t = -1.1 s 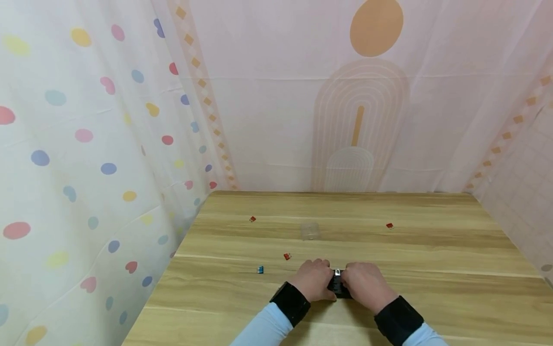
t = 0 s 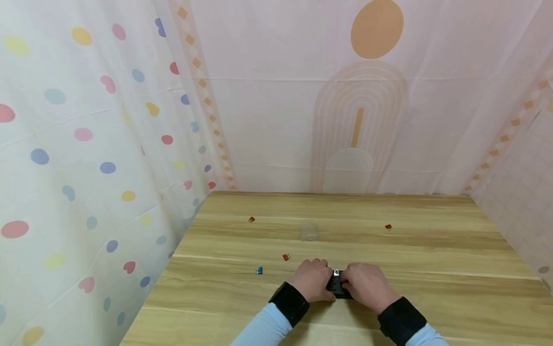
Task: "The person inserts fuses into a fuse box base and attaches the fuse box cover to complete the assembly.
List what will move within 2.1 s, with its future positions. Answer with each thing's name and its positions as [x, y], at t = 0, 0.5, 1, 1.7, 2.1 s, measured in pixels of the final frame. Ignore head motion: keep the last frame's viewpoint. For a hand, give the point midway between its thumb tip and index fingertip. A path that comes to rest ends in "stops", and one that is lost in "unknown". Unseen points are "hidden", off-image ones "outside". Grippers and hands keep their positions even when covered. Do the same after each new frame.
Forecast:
right hand: [332, 285] [335, 275] [349, 266] [363, 255] [367, 246]

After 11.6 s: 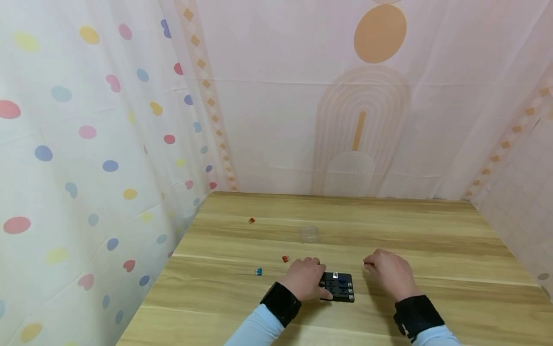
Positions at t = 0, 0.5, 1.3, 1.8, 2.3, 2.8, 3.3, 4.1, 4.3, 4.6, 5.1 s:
red blade fuse: [365, 263] [361, 269] [349, 278] [344, 285] hidden hidden hidden hidden hidden hidden hidden
right hand: [352, 264] [347, 269] [335, 278] [331, 285] [329, 290] stops

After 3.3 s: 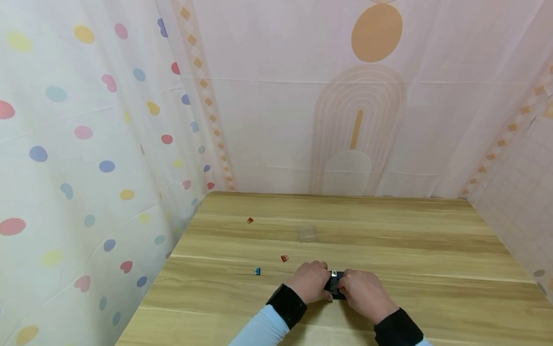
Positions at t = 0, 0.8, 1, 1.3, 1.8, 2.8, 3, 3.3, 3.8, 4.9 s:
left hand: [315, 290] [315, 290] [315, 289] [315, 289] [315, 289] [316, 289] [316, 289] [314, 289] [304, 277] [276, 259]

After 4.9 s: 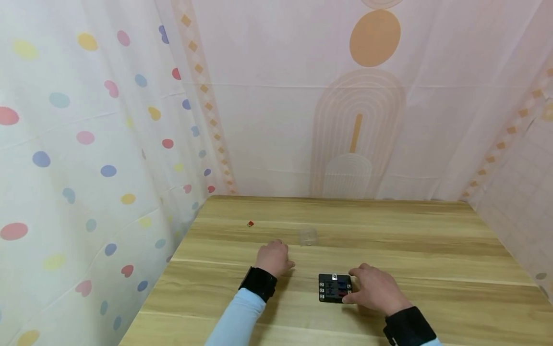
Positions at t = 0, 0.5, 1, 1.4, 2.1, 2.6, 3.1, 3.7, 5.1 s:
left hand: [276, 262] [273, 263] [273, 259] [273, 258] [271, 259] [273, 259] [271, 257] [273, 258] [299, 255]

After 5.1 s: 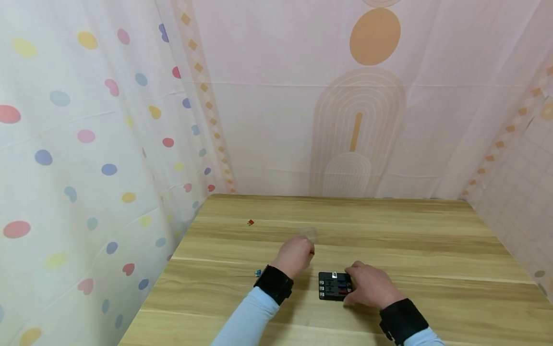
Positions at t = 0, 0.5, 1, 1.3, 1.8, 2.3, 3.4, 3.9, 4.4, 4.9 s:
red blade fuse: [312, 253] [319, 256] [324, 262] [329, 269] [330, 274] hidden hidden hidden hidden hidden
left hand: [299, 254] [306, 257] [311, 262] [314, 269] [315, 275] [315, 277] stops

